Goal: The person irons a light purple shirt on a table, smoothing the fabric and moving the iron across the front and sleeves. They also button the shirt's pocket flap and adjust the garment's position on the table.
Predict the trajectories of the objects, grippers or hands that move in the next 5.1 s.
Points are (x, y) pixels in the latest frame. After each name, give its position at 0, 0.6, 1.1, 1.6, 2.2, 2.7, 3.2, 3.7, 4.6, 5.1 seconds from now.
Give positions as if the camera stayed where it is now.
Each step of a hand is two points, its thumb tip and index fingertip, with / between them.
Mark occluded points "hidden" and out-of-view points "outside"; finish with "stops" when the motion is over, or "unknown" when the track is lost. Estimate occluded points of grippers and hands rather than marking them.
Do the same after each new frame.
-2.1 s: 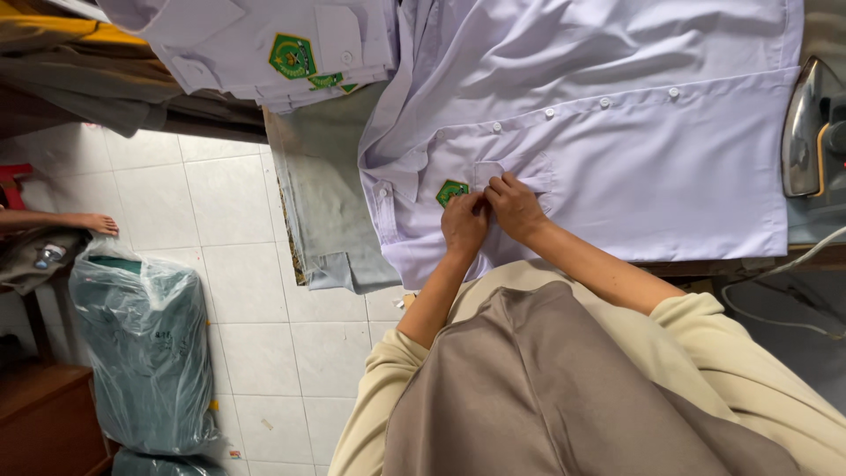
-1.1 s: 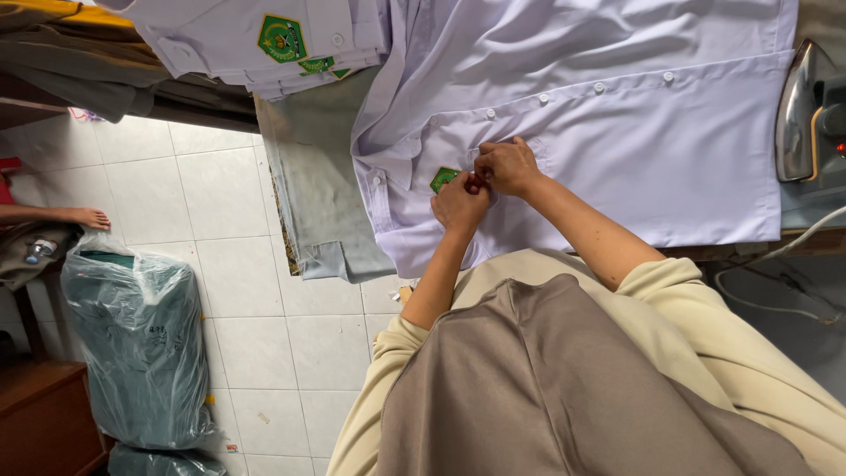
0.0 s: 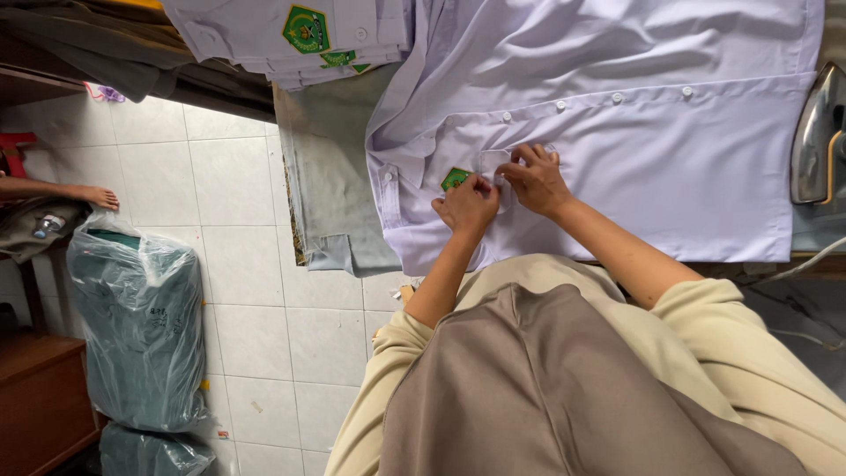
light purple long-sleeved shirt: (588, 132) (589, 133) (587, 120) (592, 124) (600, 108) (606, 112) (598, 150) (589, 128) (564, 99) (608, 96)
gray electric iron: (821, 139) (821, 139) (821, 139) (821, 139) outside outside stops
left hand: (495, 190)/(490, 193) (496, 190)/(488, 193) (470, 187)/(467, 185) (395, 206)/(392, 217) (385, 223)/(383, 229) (389, 217)/(382, 228) (385, 278)/(380, 292) (364, 276)/(362, 269) (407, 141)/(359, 124) (371, 153)/(377, 128)
right hand: (505, 173)/(503, 173) (503, 179)/(503, 175) (552, 200)/(539, 191) outside outside (761, 193)/(799, 203) (765, 268)/(779, 297) (734, 266)/(753, 288) outside outside

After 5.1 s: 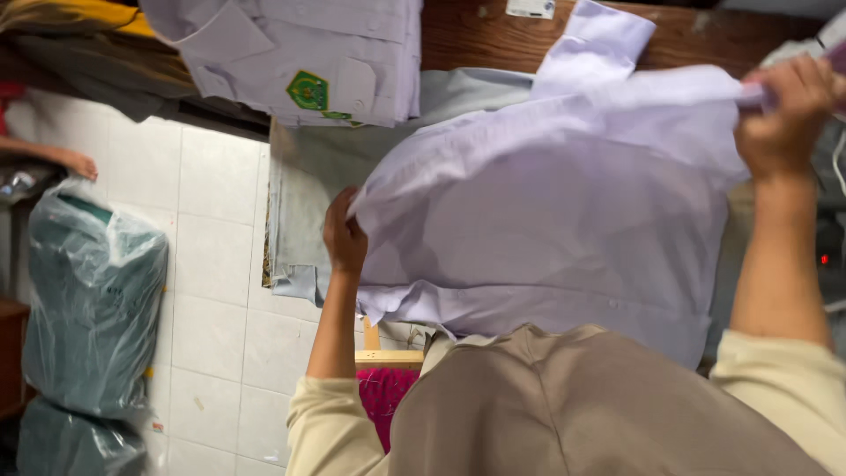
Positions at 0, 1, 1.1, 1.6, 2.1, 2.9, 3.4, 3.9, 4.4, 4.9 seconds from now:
light purple long-sleeved shirt: (549, 218) (551, 258) (556, 258) (553, 253) (554, 252) (546, 254) (540, 249) stops
left hand: (344, 214)/(353, 195) (435, 203)/(410, 193) (445, 193)/(421, 198) (410, 168)/(412, 169) (407, 205)/(403, 191) (503, 245)/(510, 223) (518, 175)/(511, 171) (455, 173)/(454, 177) (318, 362)/(272, 387) (364, 234)/(359, 243)
right hand: (753, 97)/(744, 93) (702, 336)/(705, 330) (700, 355)/(714, 346) (641, 282)/(647, 287) (597, 228)/(601, 230) (551, 197)/(556, 199) (560, 192)/(564, 197) (620, 336)/(619, 342) (616, 406)/(622, 402) (546, 202)/(552, 198)

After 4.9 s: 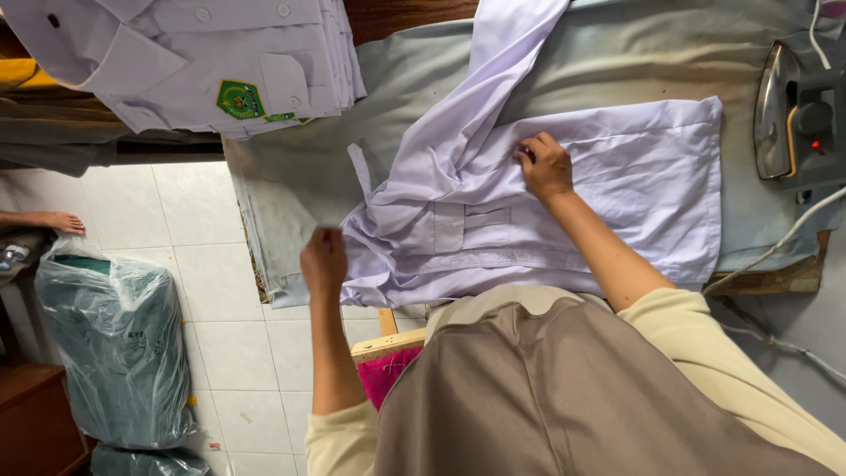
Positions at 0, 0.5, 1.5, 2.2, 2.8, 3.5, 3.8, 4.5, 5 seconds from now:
light purple long-sleeved shirt: (522, 205) (527, 201) (535, 183) (527, 178) (533, 187) (520, 185) (521, 190) (527, 188) (530, 187)
left hand: (340, 232)/(338, 242) (407, 129)/(400, 136) (363, 83)/(354, 80) (466, 157)/(486, 116) (447, 251)/(457, 216) (388, 257)/(427, 239) (388, 264)/(422, 238) (472, 176)/(471, 91) (475, 237)/(482, 162)
right hand: (516, 153)/(521, 148) (602, 159)/(601, 164) (710, 95)/(728, 107) (713, 69)/(731, 78) (694, 185)/(713, 192) (692, 234)/(704, 237) (691, 239)/(706, 241) (631, 107)/(669, 63) (626, 149)/(667, 107)

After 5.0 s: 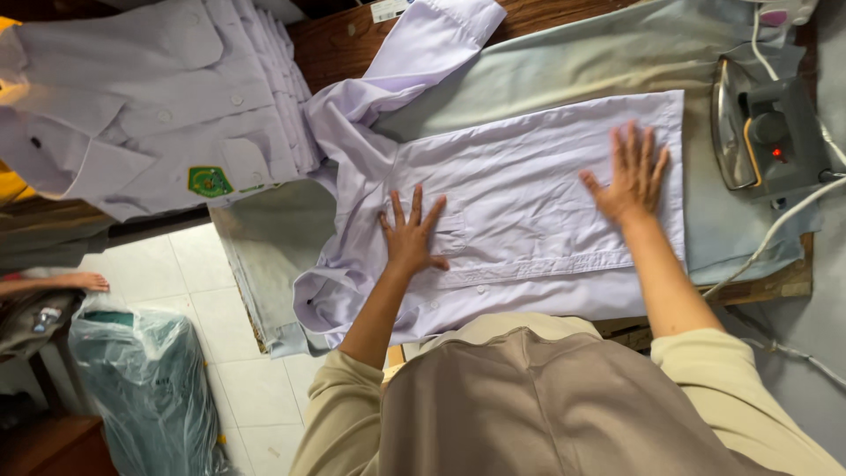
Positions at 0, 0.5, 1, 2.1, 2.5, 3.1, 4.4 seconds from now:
light purple long-sleeved shirt: (500, 212) (487, 213) (489, 211) (478, 220) stops
gray electric iron: (761, 130) (747, 114) (724, 131) (613, 139) (560, 146) (495, 150) (439, 151)
left hand: (445, 270)/(442, 198) (382, 147)/(362, 126) (367, 131)/(370, 131) (357, 416)/(356, 442) (359, 407)/(359, 409) (366, 242)/(369, 227) (410, 248)/(361, 198)
right hand: (579, 172)/(614, 127) (764, 87)/(801, 99) (712, 110)/(757, 128) (578, 159)/(622, 145) (526, 165)/(561, 153) (464, 161)/(497, 145) (408, 163)/(432, 148)

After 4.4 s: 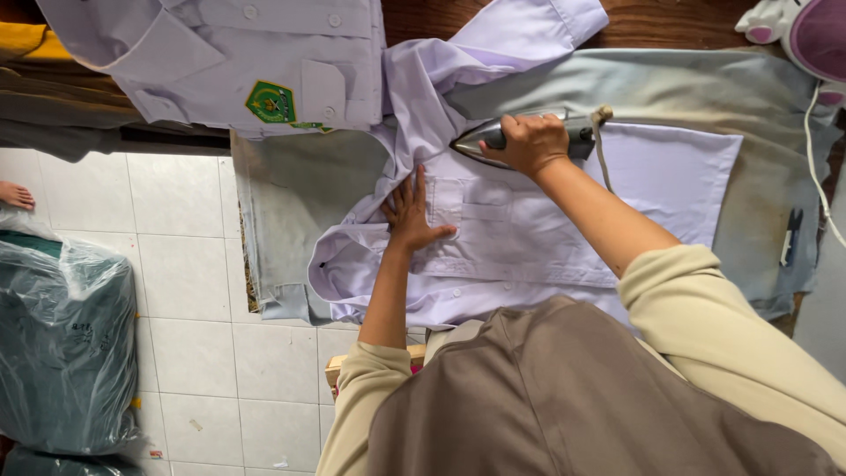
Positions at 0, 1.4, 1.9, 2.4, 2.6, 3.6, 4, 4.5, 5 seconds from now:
gray electric iron: (518, 140) (539, 195) (485, 204) (476, 207) (510, 225) (513, 230) (500, 191) (600, 235) (554, 243)
left hand: (459, 232)/(419, 169) (436, 208)/(419, 166) (433, 203)/(419, 165) (431, 200)/(420, 166) (428, 196)/(420, 166) (424, 193)/(422, 166) (430, 196)/(422, 166) (436, 209)/(423, 169) (438, 212)/(423, 167)
right hand: (481, 145)/(512, 135) (524, 174)/(553, 173) (464, 188)/(492, 189) (453, 195)/(483, 194) (483, 227)/(508, 213) (493, 253)/(502, 232) (474, 190)/(503, 180) (575, 248)/(601, 235) (528, 260)/(543, 243)

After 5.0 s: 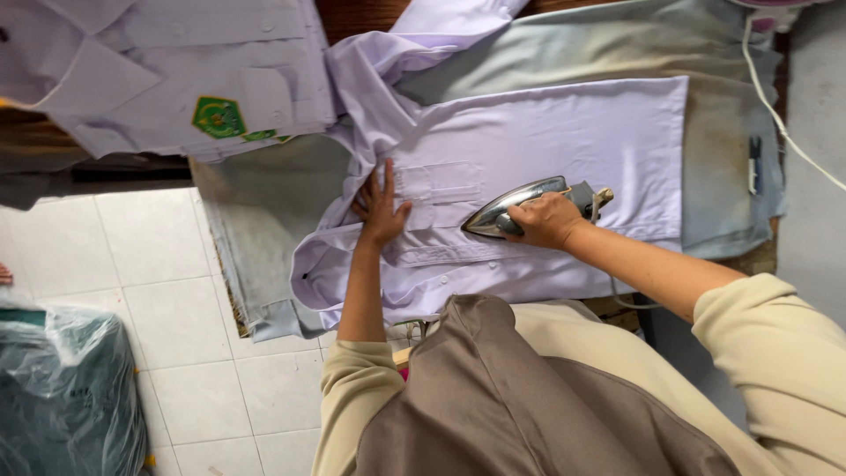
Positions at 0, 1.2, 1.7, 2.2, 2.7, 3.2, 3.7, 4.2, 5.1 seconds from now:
light purple long-sleeved shirt: (482, 198) (495, 199) (500, 194) (500, 190) (500, 191) (499, 190) stops
gray electric iron: (529, 214) (576, 204) (669, 171) (630, 154) (611, 121) (592, 105) (586, 144) (586, 149) (567, 153)
right hand: (507, 236)/(518, 216) (552, 230)/(566, 213) (641, 176)/(680, 167) (598, 159)/(635, 150) (580, 122)/(618, 115) (559, 119)/(594, 99) (561, 162)/(585, 136) (555, 162)/(586, 147) (541, 164)/(570, 149)

